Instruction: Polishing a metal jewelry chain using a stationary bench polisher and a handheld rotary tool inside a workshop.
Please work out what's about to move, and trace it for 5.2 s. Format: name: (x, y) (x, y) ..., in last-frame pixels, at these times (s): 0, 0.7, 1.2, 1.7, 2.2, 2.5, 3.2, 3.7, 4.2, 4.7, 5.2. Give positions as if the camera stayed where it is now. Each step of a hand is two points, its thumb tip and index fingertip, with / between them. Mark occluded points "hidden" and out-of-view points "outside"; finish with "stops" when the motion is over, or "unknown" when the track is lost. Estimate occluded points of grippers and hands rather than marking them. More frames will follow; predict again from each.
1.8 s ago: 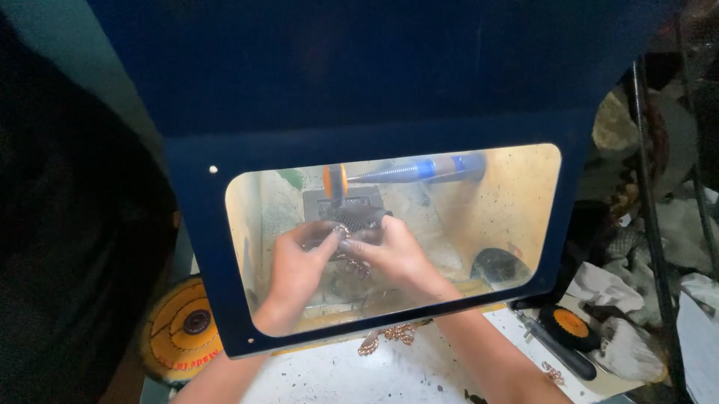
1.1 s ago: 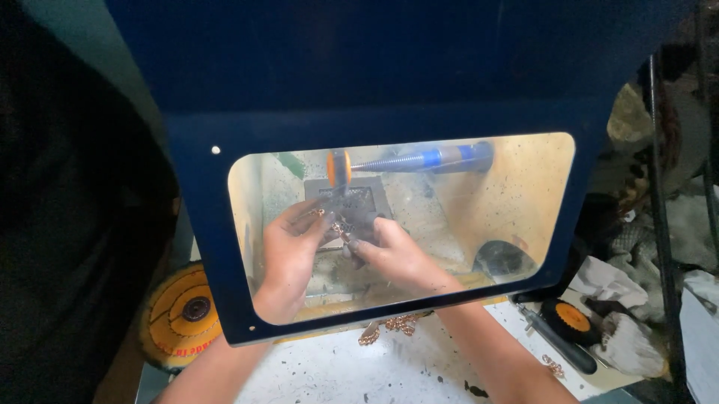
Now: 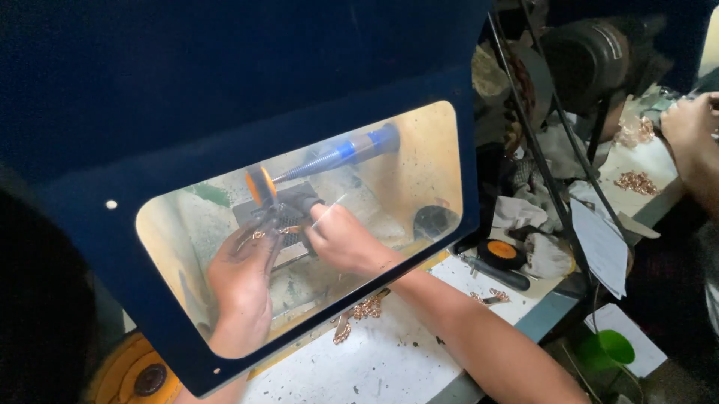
gold link chain bracelet: (285, 230) (277, 229) (274, 230) (278, 231) (285, 225) (280, 232) (284, 232) (282, 226) (282, 212) (274, 214) (273, 212)
left hand: (276, 231)/(254, 218) (270, 231)/(249, 215) (264, 223)/(245, 213) (276, 234)/(255, 222) (277, 232)/(259, 225) (266, 224)/(246, 215) (262, 225)/(253, 202) (260, 214)/(254, 196) (259, 199)/(240, 196) (252, 200)/(230, 205) (249, 202)/(215, 221)
right hand: (310, 225)/(318, 234) (310, 224)/(313, 237) (283, 242)/(309, 252) (286, 236)/(307, 240) (294, 234)/(317, 244) (293, 237)/(309, 248) (297, 253)/(286, 251) (297, 234)/(310, 238) (286, 216)/(300, 224) (272, 217)/(276, 230) (275, 217)/(281, 229)

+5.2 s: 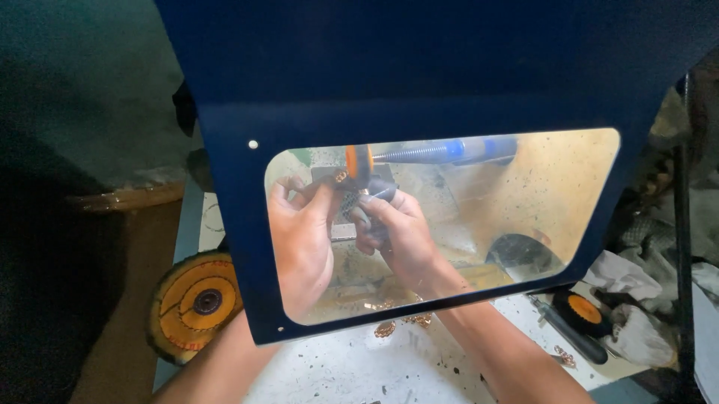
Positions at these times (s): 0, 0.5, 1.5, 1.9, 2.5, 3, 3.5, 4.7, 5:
gold link chain bracelet: (358, 189) (360, 190) (360, 192) (354, 189) (367, 193) (370, 197) (371, 197) (363, 203) (368, 211)
left hand: (340, 171)/(302, 180) (339, 179)/(303, 189) (339, 172)/(306, 183) (331, 173)/(299, 183) (344, 173)/(311, 176) (346, 176)/(318, 179) (343, 178)/(317, 180) (347, 187)/(311, 176) (355, 192)/(324, 175)
right hand: (358, 194)/(360, 207) (359, 195)/(364, 213) (358, 196)/(366, 219) (351, 194)/(354, 213) (371, 205)/(381, 227) (378, 217)/(353, 210) (381, 214)/(378, 234) (379, 226)/(355, 220) (386, 233)/(357, 210)

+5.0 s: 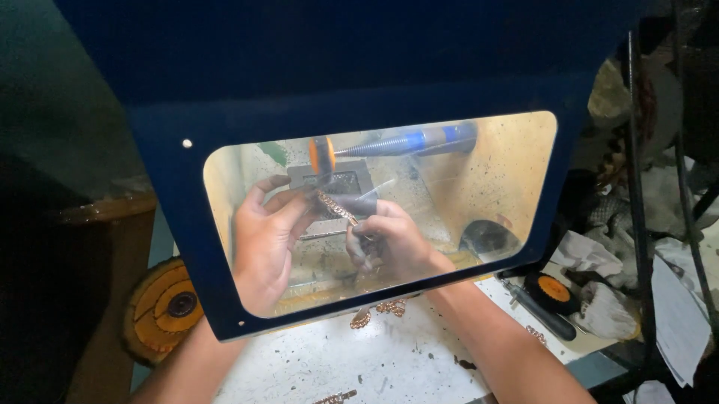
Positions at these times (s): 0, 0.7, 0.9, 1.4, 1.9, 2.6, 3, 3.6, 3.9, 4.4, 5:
gold link chain bracelet: (335, 206) (322, 196) (322, 193) (322, 189) (329, 187) (329, 184) (329, 185) (330, 182) (330, 184) (324, 190) (324, 190)
left hand: (319, 188)/(289, 173) (313, 190)/(306, 174) (318, 176)/(320, 171) (325, 181)/(314, 166) (324, 184)/(309, 168) (324, 180)/(309, 170) (319, 180)/(305, 171) (323, 182)/(307, 170) (323, 183)/(308, 173) (314, 193)/(300, 174) (317, 188)/(302, 170)
right hand: (355, 227)/(325, 206) (320, 202)/(319, 218) (319, 187)/(324, 206) (324, 187)/(333, 208) (325, 189)/(335, 212) (325, 186)/(330, 212) (325, 188)/(332, 212) (325, 185)/(329, 213) (325, 188)/(328, 219) (320, 196)/(326, 217) (321, 187)/(327, 210)

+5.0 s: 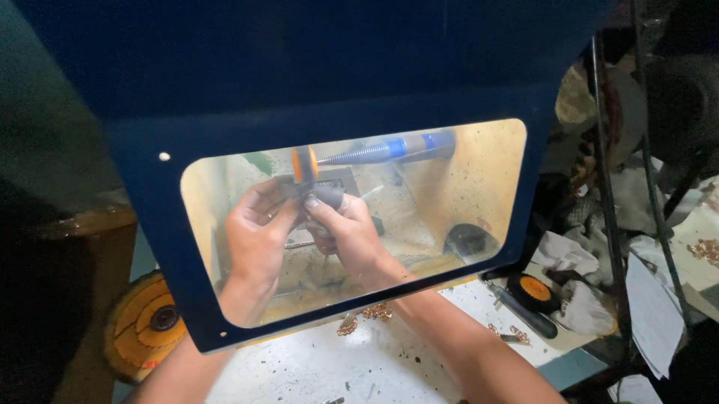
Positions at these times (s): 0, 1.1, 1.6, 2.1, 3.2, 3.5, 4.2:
gold link chain bracelet: (309, 198) (312, 205) (314, 210) (314, 206) (311, 210) (311, 211) (319, 235)
left hand: (302, 196)/(286, 178) (300, 188)/(286, 174) (301, 191)/(287, 173) (294, 191)/(280, 174) (298, 190)/(287, 173) (298, 192)/(285, 173) (316, 207)/(304, 189)
right hand: (305, 195)/(312, 217) (304, 204)/(292, 210) (306, 206)/(292, 205) (305, 202)/(293, 204) (309, 231)/(287, 199) (311, 237)/(286, 201) (330, 241)/(295, 228)

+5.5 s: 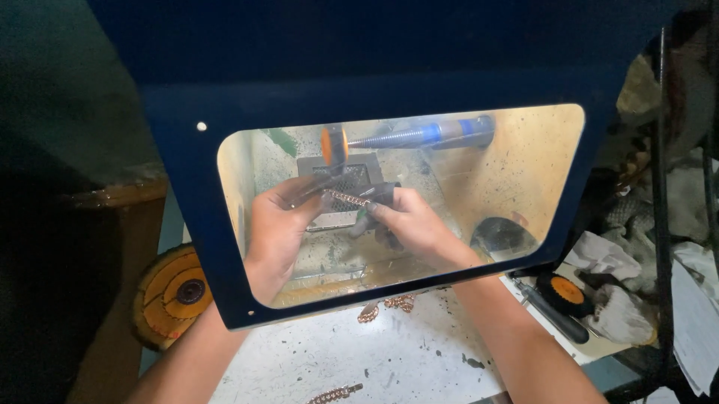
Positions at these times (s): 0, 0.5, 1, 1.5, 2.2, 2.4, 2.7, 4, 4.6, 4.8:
gold link chain bracelet: (347, 199) (347, 194) (350, 185) (337, 178) (336, 177) (343, 181) (350, 187) (333, 171) (337, 194) (345, 194)
left hand: (332, 197)/(320, 172) (334, 177)/(320, 160) (334, 166)/(316, 156) (320, 163)/(299, 161) (317, 169)/(296, 169) (324, 167)/(302, 169) (334, 166)/(311, 168) (308, 158)/(298, 152) (316, 177)/(314, 161) (317, 184)/(321, 169)
right hand: (367, 207)/(352, 209) (368, 202)/(357, 213) (361, 190)/(346, 202) (339, 180)/(344, 202) (338, 182)/(347, 199) (349, 190)/(350, 205) (358, 200)/(338, 193) (333, 176)/(339, 195) (348, 213)/(346, 213) (352, 200)/(342, 196)

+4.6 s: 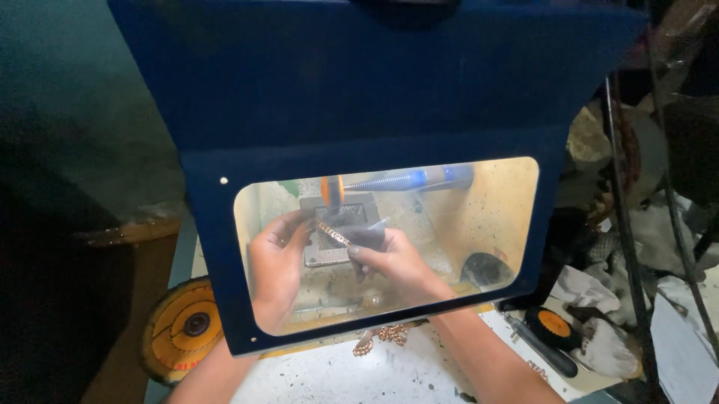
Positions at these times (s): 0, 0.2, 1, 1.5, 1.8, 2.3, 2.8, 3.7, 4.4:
left hand: (314, 219)/(313, 204) (315, 225)/(320, 211) (326, 218)/(318, 202) (312, 198)/(329, 201) (335, 212)/(340, 225) (330, 212)/(330, 211) (327, 217)/(322, 211) (334, 214)/(331, 210) (337, 234)/(332, 217)
right hand: (343, 251)/(342, 251) (348, 239)/(339, 235) (341, 251)/(336, 258) (332, 224)/(329, 232) (327, 223)/(326, 237) (331, 219)/(325, 230) (328, 225)/(322, 233) (324, 219)/(315, 231) (331, 232)/(331, 249)

